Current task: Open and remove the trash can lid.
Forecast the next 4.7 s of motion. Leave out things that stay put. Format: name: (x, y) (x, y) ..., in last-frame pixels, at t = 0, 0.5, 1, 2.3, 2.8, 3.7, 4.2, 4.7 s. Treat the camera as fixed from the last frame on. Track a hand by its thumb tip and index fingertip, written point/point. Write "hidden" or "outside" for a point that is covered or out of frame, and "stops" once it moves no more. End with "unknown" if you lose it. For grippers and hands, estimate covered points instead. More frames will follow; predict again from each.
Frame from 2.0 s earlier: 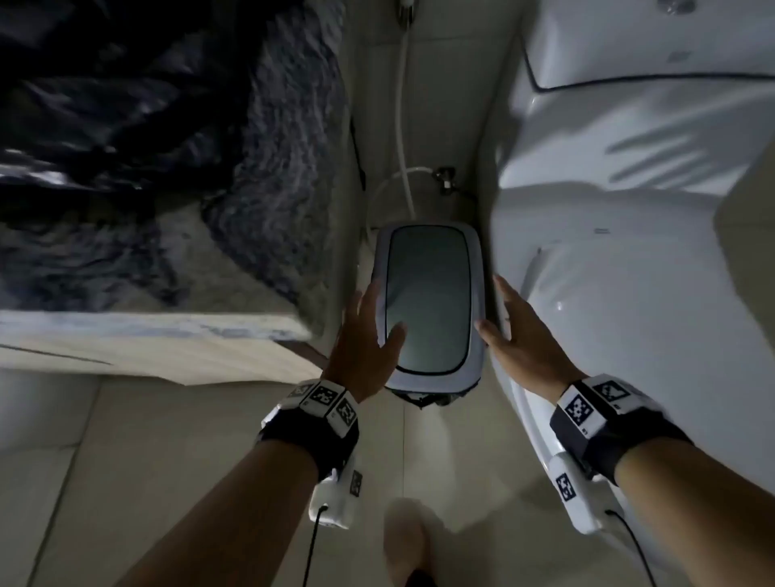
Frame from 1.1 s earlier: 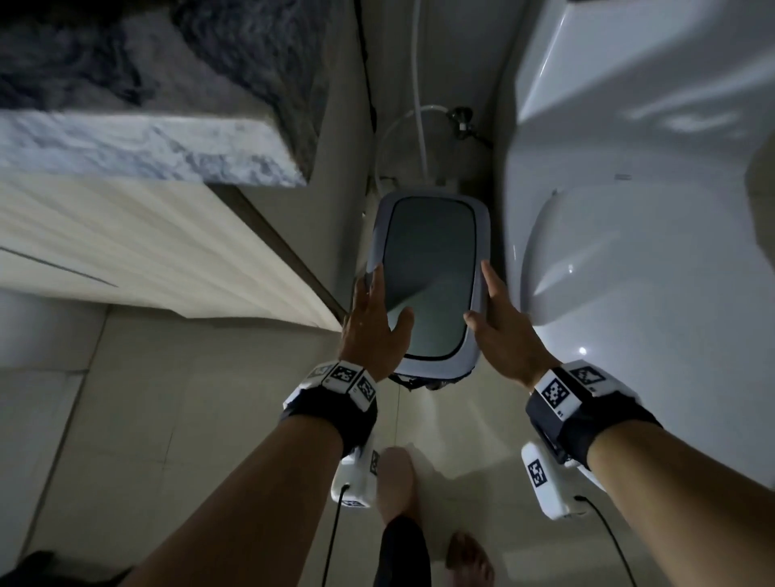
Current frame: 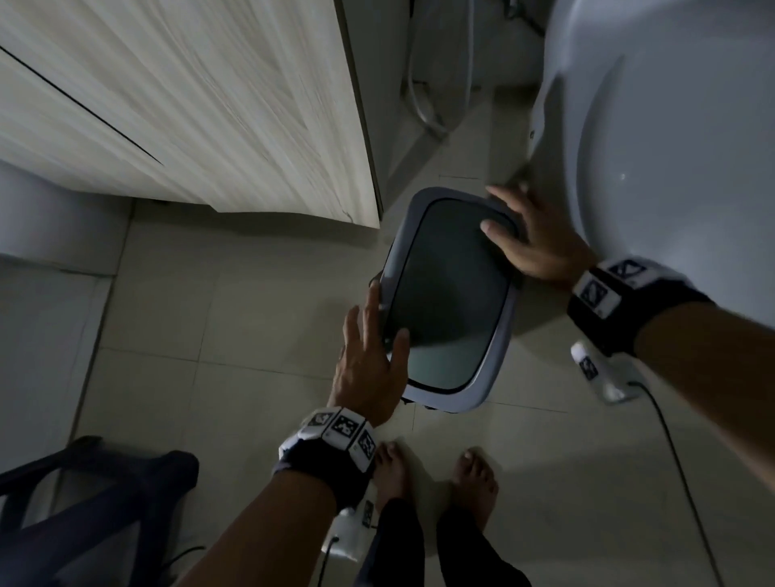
gray trash can swing lid: (451, 298) (465, 313) (465, 347) (447, 350) (448, 347) (692, 429) outside (653, 421)
gray plastic trash can: (431, 404) (410, 404) (458, 413) (407, 334) stops
filled black garbage bag: (421, 405) (439, 409) (456, 413) (381, 324) stops
left hand: (405, 331)/(378, 282) (388, 306)/(359, 274) (412, 320)/(377, 286) (382, 322)/(359, 285) (379, 316)/(356, 281) (570, 342)/(511, 261) (710, 467)/(657, 397) (627, 389)/(596, 348)
right hand: (486, 220)/(492, 188) (516, 253)/(524, 232) (531, 348)/(545, 334) (514, 330)/(553, 299) (518, 330)/(555, 301) outside outside (700, 434)/(717, 422)

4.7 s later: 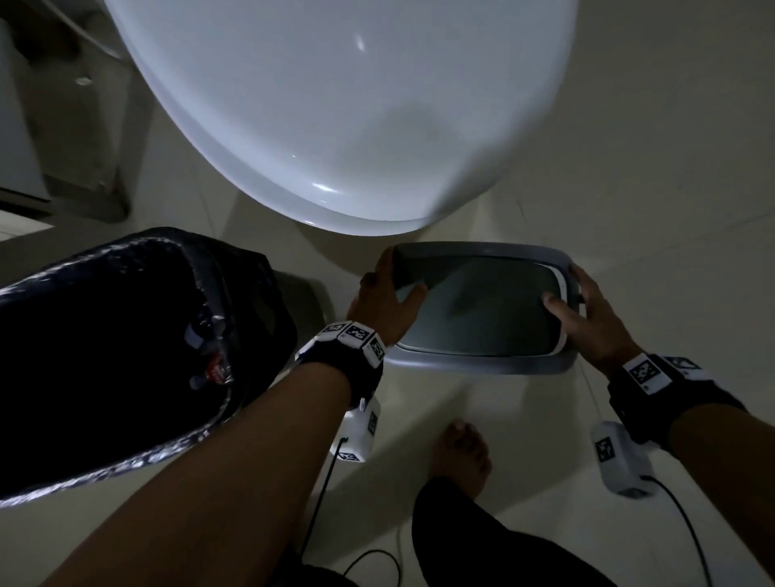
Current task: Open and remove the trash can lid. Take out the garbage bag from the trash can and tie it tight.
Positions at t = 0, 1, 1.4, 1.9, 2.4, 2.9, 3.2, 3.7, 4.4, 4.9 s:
gray trash can swing lid: (482, 307) (437, 297) stops
filled black garbage bag: (115, 357) (115, 357) (115, 357) (210, 331) (241, 329) (218, 334) (213, 333) (218, 330) (192, 332) (188, 316)
left hand: (430, 284)/(394, 246) (403, 332)/(367, 276) outside outside outside outside outside outside outside outside
right hand: (551, 293)/(575, 265) (512, 310)/(530, 248) (93, 355)/(190, 178) (107, 340)/(164, 261) (198, 258)/(232, 246) (201, 312)/(214, 253) (208, 326)/(231, 296) (243, 368)/(263, 355) (106, 346)/(157, 348) (49, 215)/(94, 198)

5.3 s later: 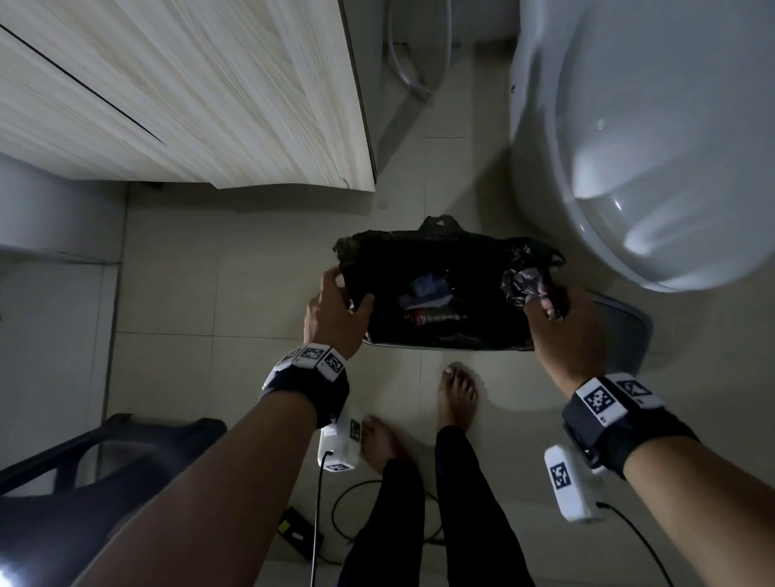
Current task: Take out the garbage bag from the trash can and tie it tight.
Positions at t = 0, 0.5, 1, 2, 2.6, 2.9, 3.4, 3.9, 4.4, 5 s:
left hand: (369, 295)/(347, 274) (383, 292)/(372, 285) (394, 286)/(377, 264) (414, 291)/(406, 260) (424, 257)/(422, 256) (415, 263)/(424, 256) (418, 262)/(419, 254) (438, 271)/(441, 267) (422, 256)/(432, 254) (423, 265)/(435, 263)
right hand: (533, 298)/(542, 303) (517, 294)/(529, 312) (517, 284)/(533, 287) (484, 282)/(494, 262) (480, 257)/(480, 280) (484, 259)/(477, 264) (476, 273)/(474, 260) (445, 266)/(450, 262) (461, 263)/(453, 266) (435, 273)/(459, 304)

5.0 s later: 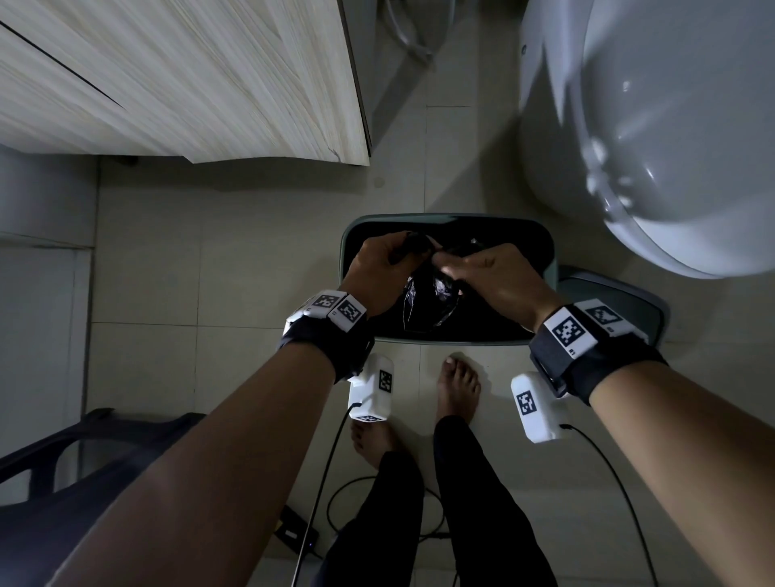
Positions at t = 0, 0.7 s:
left hand: (424, 250)/(439, 246) (423, 266)/(435, 259)
right hand: (440, 259)/(467, 294) (452, 267)/(449, 253)

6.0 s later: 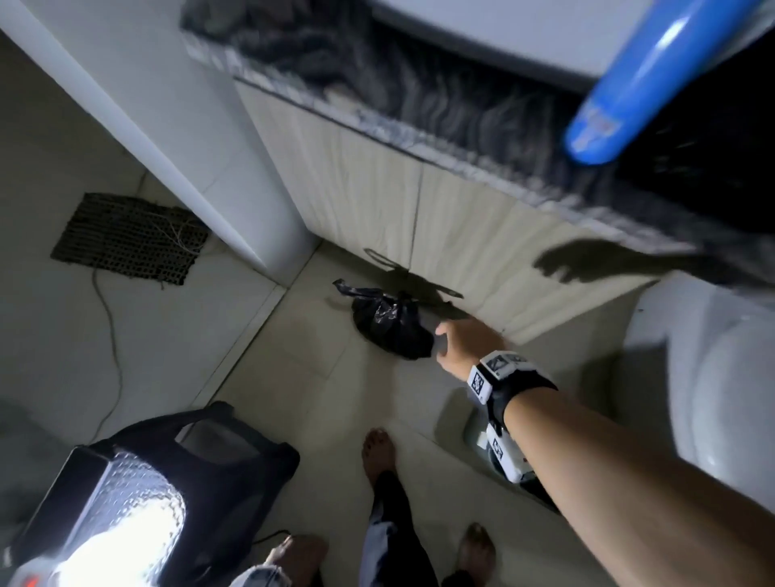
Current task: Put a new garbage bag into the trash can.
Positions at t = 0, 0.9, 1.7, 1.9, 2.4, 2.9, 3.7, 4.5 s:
empty black garbage bag: (708, 139) (708, 139) outside outside outside outside outside outside
right hand: (441, 349)/(439, 330) outside outside outside unknown

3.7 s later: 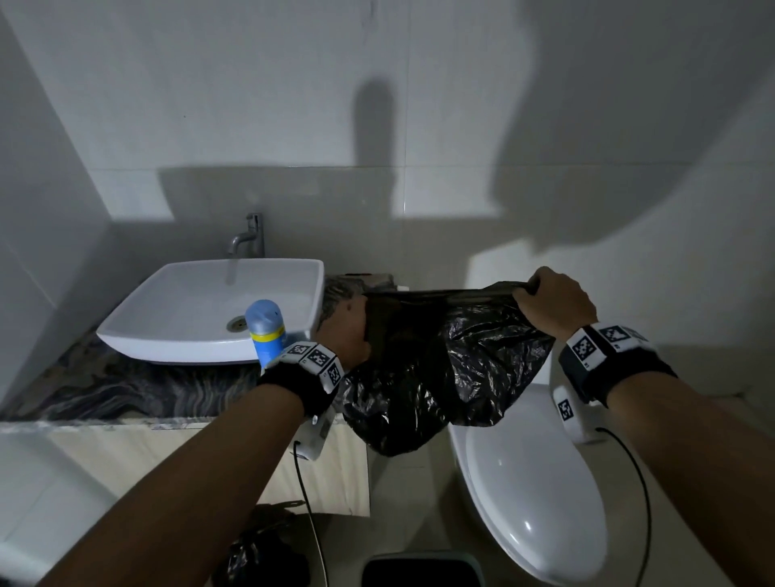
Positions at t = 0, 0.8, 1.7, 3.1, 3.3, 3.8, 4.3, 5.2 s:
empty black garbage bag: (442, 361) (449, 381) (460, 488) outside outside outside outside outside
left hand: (374, 348)/(363, 308) (346, 351)/(364, 307) (380, 426)/(376, 453) outside (345, 586)/(336, 576) outside/(398, 585) outside outside
right hand: (520, 291)/(531, 294) (540, 361)/(540, 351) (545, 419)/(547, 443) outside (476, 571)/(488, 581) (455, 560)/(467, 566) (469, 582)/(457, 569) outside

